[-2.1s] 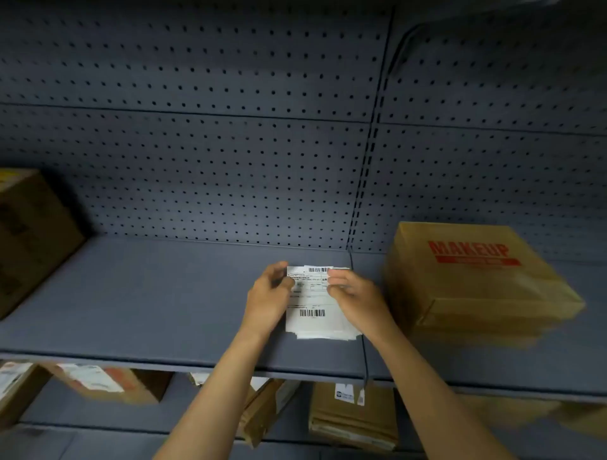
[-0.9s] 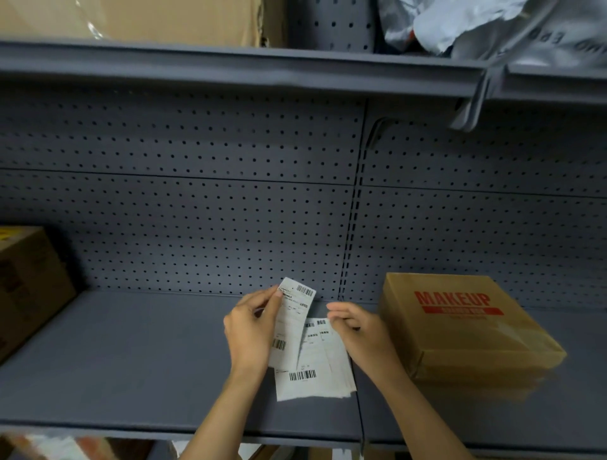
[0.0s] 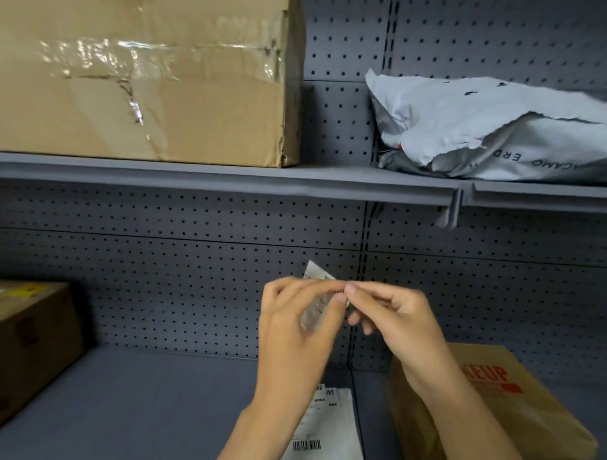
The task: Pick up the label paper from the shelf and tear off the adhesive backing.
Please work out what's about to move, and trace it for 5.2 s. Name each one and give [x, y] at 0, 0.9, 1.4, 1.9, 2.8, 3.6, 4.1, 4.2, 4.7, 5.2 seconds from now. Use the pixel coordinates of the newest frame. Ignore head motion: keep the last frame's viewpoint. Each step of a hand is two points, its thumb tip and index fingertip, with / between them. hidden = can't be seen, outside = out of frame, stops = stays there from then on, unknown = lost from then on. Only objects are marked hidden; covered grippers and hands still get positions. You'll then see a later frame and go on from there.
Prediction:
white printed shipping label: [317, 302] [339, 296] [324, 351] [336, 353] [342, 355] [337, 312] [324, 307] [319, 305] [288, 283] [255, 295]
translucent white backing paper: hidden hidden hidden hidden hidden [365, 315] [367, 307] [369, 305] [367, 294] [365, 308]
left hand: [348, 297]/[352, 287] [340, 298]/[343, 288] [330, 294]/[332, 282] [338, 297]/[338, 275] [341, 303]/[347, 276] [302, 298]/[289, 273] [280, 293]/[270, 269] [274, 291]/[264, 270] [231, 284]/[222, 268] [187, 286]/[165, 272]
right hand: [350, 286]/[339, 284] [344, 297]/[333, 298] [338, 300]/[332, 304] [345, 304]/[340, 309] [356, 306]/[350, 310] [386, 311]/[378, 318] [399, 310]/[389, 317] [403, 311]/[393, 316] [422, 305]/[410, 307] [435, 299]/[427, 297]

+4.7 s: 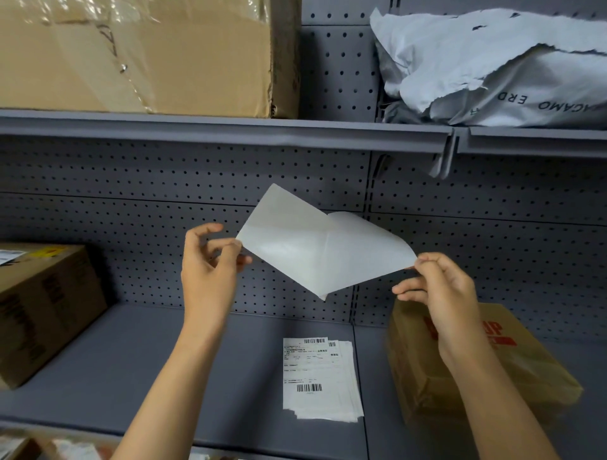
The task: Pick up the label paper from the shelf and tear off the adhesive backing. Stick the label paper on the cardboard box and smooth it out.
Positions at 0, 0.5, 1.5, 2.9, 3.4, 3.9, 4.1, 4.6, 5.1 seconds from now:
white printed shipping label: [287, 241] [257, 253] [264, 330] [390, 289] [497, 293] [511, 301] [492, 311] [467, 326] [469, 329]
translucent white backing paper: [365, 251] [363, 265] [313, 398] [309, 393] stops
left hand: [233, 243]/[223, 227] [191, 244]/[168, 230] [237, 311]/[225, 290] [354, 267]/[352, 278] [462, 268]/[459, 281] [482, 276]/[474, 287] [463, 286]/[455, 294] [444, 307]/[434, 316] [445, 312]/[436, 322]
right hand: [419, 262]/[408, 264] [433, 256]/[424, 254] [304, 358]/[314, 374] [432, 263]/[423, 272] [538, 266]/[522, 272] [547, 278]/[537, 285] [525, 288]/[519, 297] [491, 309]/[492, 322] [494, 311]/[495, 326]

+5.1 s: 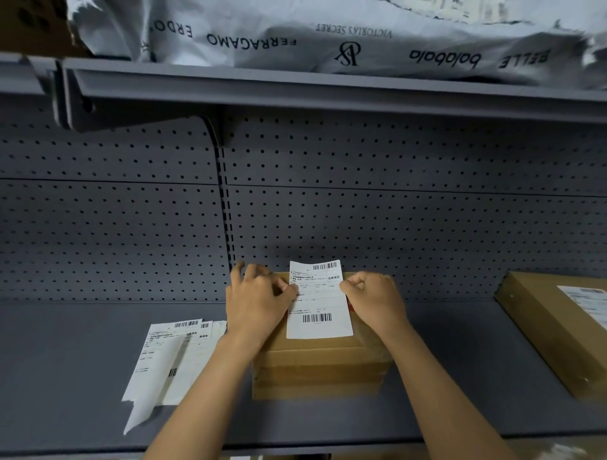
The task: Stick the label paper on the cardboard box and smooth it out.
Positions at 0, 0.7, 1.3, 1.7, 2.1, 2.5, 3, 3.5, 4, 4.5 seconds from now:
left hand: [297, 285]/[290, 295] [297, 287]/[285, 294] [298, 289]/[301, 272] [307, 291]/[307, 269] [298, 294]/[298, 281] [307, 301]/[310, 284] [298, 303]/[298, 289] [297, 309]/[301, 299] [303, 323]/[296, 327] [311, 325]/[307, 331]
right hand: [344, 279]/[343, 294] [344, 283]/[346, 303] [346, 281]/[341, 276] [312, 290]/[308, 267] [328, 290]/[328, 276] [311, 300]/[311, 279] [339, 300]/[334, 286] [344, 306]/[337, 297] [333, 318]/[323, 309] [317, 326]/[306, 314]

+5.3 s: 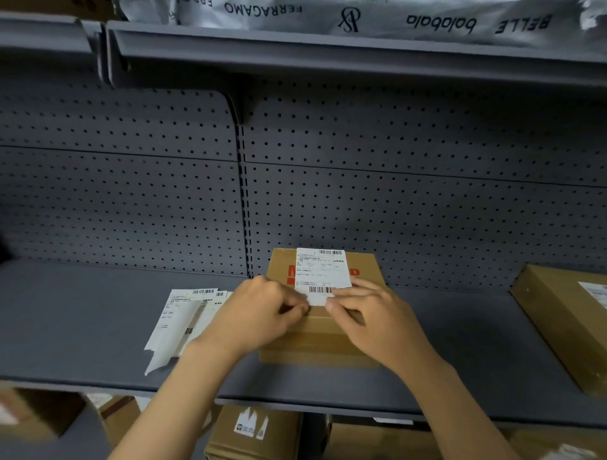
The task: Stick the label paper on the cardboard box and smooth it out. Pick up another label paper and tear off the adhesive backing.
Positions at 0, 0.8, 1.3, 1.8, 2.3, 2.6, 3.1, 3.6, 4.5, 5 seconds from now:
white printed shipping label: [322, 276] [338, 277] [338, 277] [338, 277] [338, 277] [338, 277] [338, 277] hidden hidden hidden
translucent white backing paper: [175, 334] [175, 334] [170, 337] [176, 332] [172, 284] [168, 289] [77, 306] outside hidden outside
left hand: [307, 303]/[306, 307] [164, 266]/[173, 241] [164, 321]/[173, 305] [166, 319]/[178, 313] [158, 286]/[171, 281] [148, 289]/[151, 267] [45, 306]/[48, 280] outside unknown
right hand: [332, 302]/[325, 302] [238, 255]/[238, 225] [183, 307]/[178, 293] [184, 297]/[192, 310] [188, 266]/[182, 285] [186, 273]/[171, 263] [124, 280]/[96, 273] outside unknown

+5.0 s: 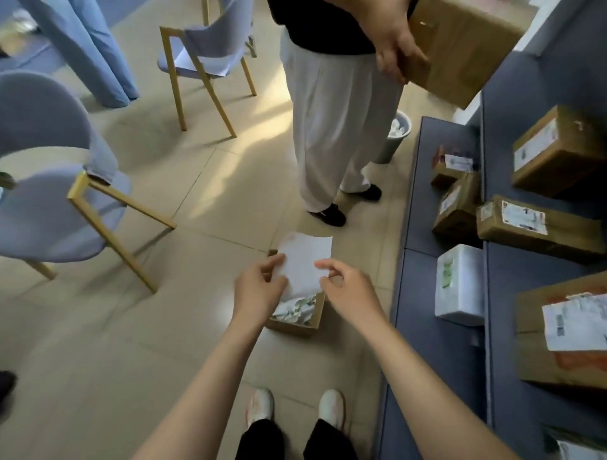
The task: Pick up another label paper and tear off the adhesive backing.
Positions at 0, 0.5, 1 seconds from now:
translucent white backing paper: [303, 266] [294, 289] [289, 280]
left hand: [282, 282]/[284, 256] [281, 289]/[282, 275] [276, 284]/[276, 272]
right hand: [325, 278]/[314, 264] [313, 297]/[304, 289] [302, 292]/[296, 284]

